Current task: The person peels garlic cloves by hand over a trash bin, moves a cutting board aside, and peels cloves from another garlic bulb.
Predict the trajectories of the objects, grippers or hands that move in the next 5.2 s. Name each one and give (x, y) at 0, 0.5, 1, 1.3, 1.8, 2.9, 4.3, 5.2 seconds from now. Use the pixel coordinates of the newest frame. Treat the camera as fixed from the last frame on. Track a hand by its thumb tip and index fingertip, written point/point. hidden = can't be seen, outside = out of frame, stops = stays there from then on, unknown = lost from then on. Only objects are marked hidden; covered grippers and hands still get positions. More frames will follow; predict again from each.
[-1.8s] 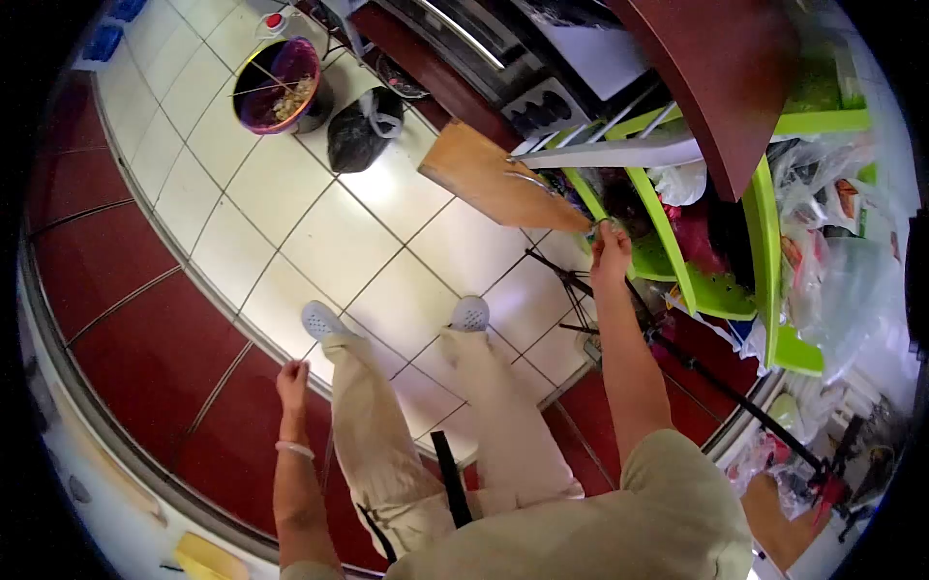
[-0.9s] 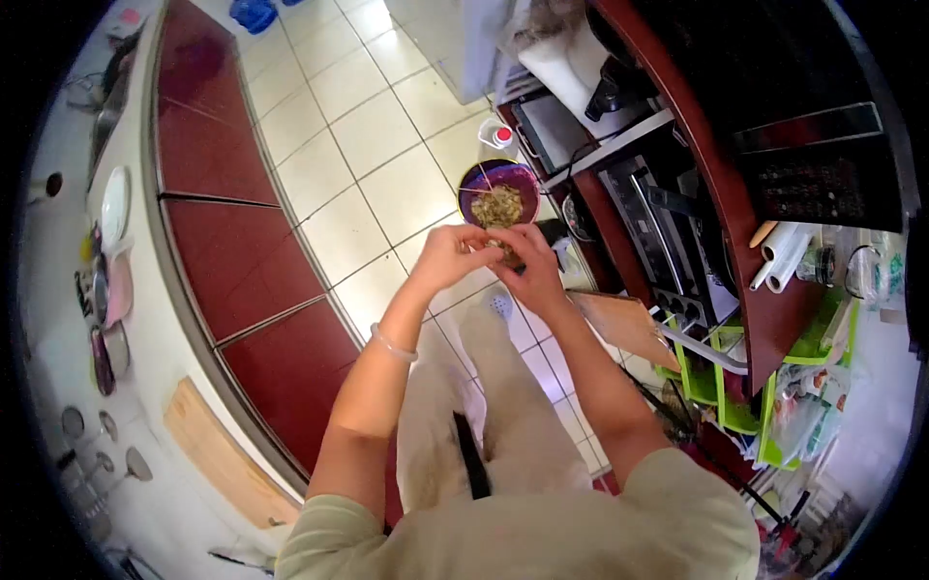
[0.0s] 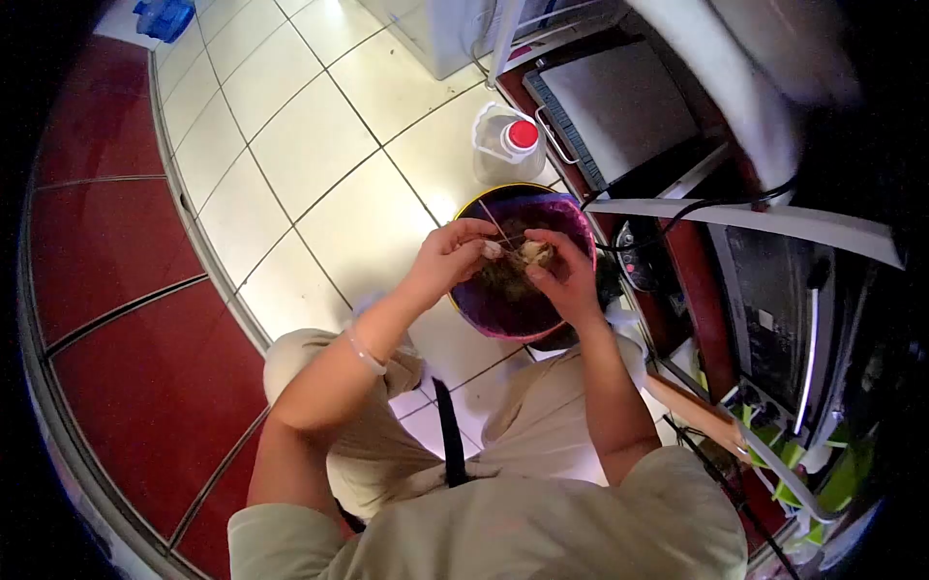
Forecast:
garlic bulb: (534, 252) (556, 267) (568, 288) (569, 285) (567, 294) (581, 277) (575, 290) (571, 282)
garlic clove: (492, 249) (527, 253) (535, 270) (534, 283) (531, 278) (547, 268) (554, 259) (542, 273)
left hand: (485, 244)/(496, 231) (518, 251)/(522, 251) (528, 274)/(529, 268) (524, 278)/(527, 268) (513, 278)/(511, 277) (530, 275)/(528, 271) (525, 284)/(523, 279) (535, 272)/(533, 270)
right hand: (529, 270)/(531, 235) (533, 269)/(534, 246) (542, 287)/(548, 273) (544, 287)/(542, 270) (542, 286)/(548, 278) (555, 274)/(553, 263) (563, 260)/(550, 249) (547, 276)/(548, 268)

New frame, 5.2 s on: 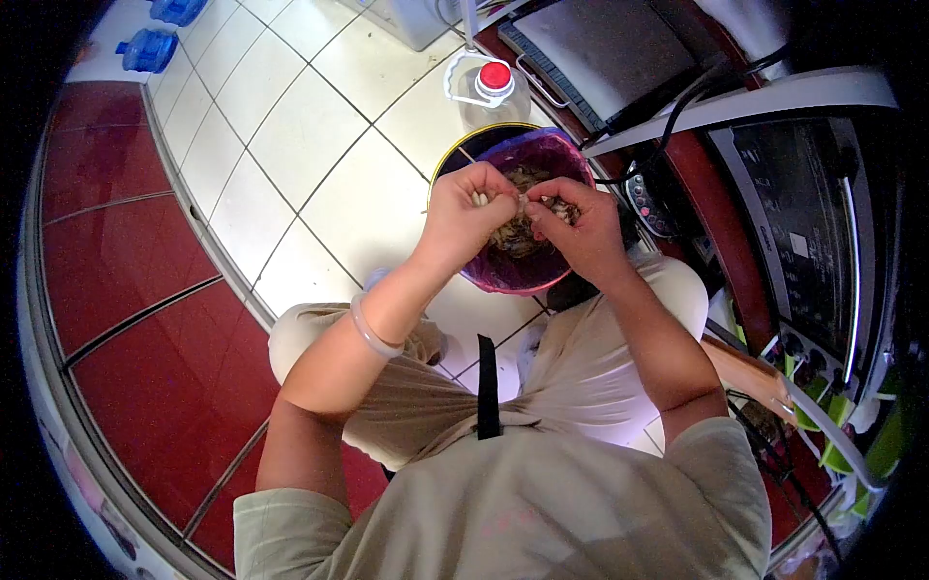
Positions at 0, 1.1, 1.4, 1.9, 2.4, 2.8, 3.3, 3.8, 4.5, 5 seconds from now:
garlic bulb: (560, 210) (582, 204) (584, 200) (560, 218) (567, 206) (576, 195) (569, 198) (579, 206) (572, 210) (558, 227)
garlic clove: (523, 203) (537, 201) (539, 202) (530, 201) (531, 195) (536, 184) (532, 194) (541, 200) (534, 201) (526, 209)
right hand: (531, 206)/(531, 197) (549, 200)/(549, 189) (549, 199)/(542, 188) (538, 209)/(535, 185) (539, 200)/(536, 176) (543, 190)/(540, 173) (528, 200)/(533, 189) (537, 209)/(540, 196) (535, 212)/(537, 196) (533, 220)/(537, 204)

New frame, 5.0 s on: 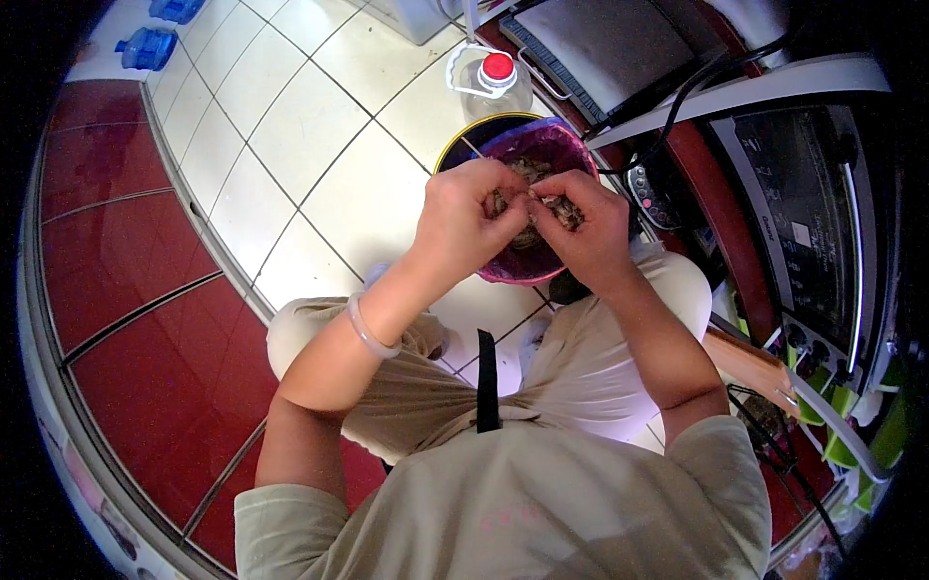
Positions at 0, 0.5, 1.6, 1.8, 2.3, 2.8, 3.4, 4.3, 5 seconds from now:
garlic bulb: (563, 212) (561, 217) (583, 186) (585, 185) (583, 185) (584, 185) (577, 213) stops
garlic clove: (531, 194) hidden (550, 175) (546, 179) (541, 186) (539, 176) (548, 181) (541, 190) (543, 191)
right hand: (538, 205)/(542, 189) (537, 212)/(540, 198) (555, 177)/(547, 171) (550, 183)/(544, 174) (545, 189)/(540, 180) (547, 180)/(538, 174) (556, 179)/(548, 179) (548, 183)/(540, 185) (551, 189)/(544, 184)

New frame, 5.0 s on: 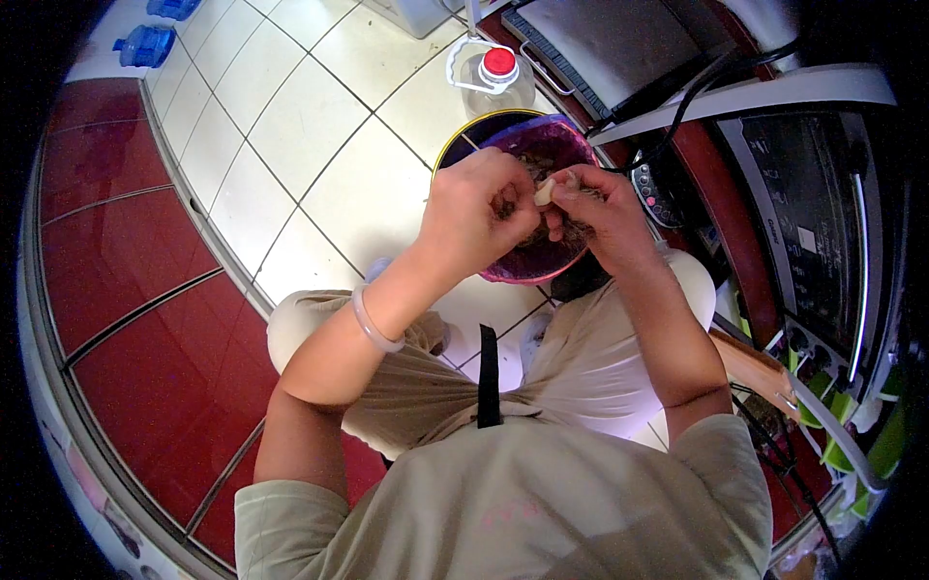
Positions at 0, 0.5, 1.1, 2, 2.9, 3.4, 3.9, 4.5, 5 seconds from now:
garlic bulb: (581, 220) (591, 213) (565, 206) hidden (590, 188) (573, 201) (589, 187) (575, 194) (585, 189)
garlic clove: (544, 193) (558, 190) (527, 187) (485, 185) (480, 178) (493, 183) (481, 180) (492, 186) (491, 187)
garlic clove: hidden hidden hidden (530, 186) (553, 170) (535, 190) (547, 177) (534, 179) (548, 179)
left hand: (525, 200)/(517, 190) (517, 199)/(525, 180) (536, 207)/(539, 202) (516, 193)/(520, 188) (509, 187)/(507, 186) (520, 188)/(519, 185) (515, 183)/(509, 183) stops
right hand: (553, 192)/(546, 186) (573, 189)/(555, 180) (555, 203)/(546, 169) (545, 199)/(539, 177) (554, 191)/(547, 171) (542, 194)/(544, 178) (553, 190)/(550, 171) (535, 194)/(544, 172) (553, 186)/(548, 168)

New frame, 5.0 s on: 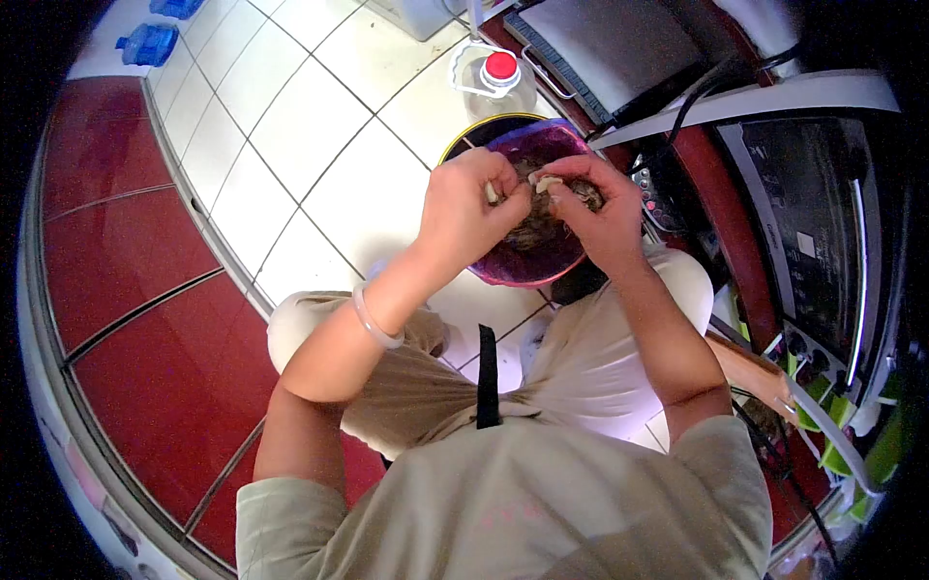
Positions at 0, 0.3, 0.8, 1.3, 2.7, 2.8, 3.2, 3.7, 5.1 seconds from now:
garlic bulb: (584, 194) (572, 202) (569, 207) (580, 196) (580, 211) (581, 211) (574, 210) (596, 195) (581, 210)
right hand: (552, 191)/(547, 173) (539, 198)/(542, 183) (535, 203)/(542, 190) (542, 195)/(547, 180) (546, 196)/(545, 182) (546, 198)/(545, 183) (546, 199)/(542, 180) (561, 186)/(556, 171) (543, 200)/(547, 185)

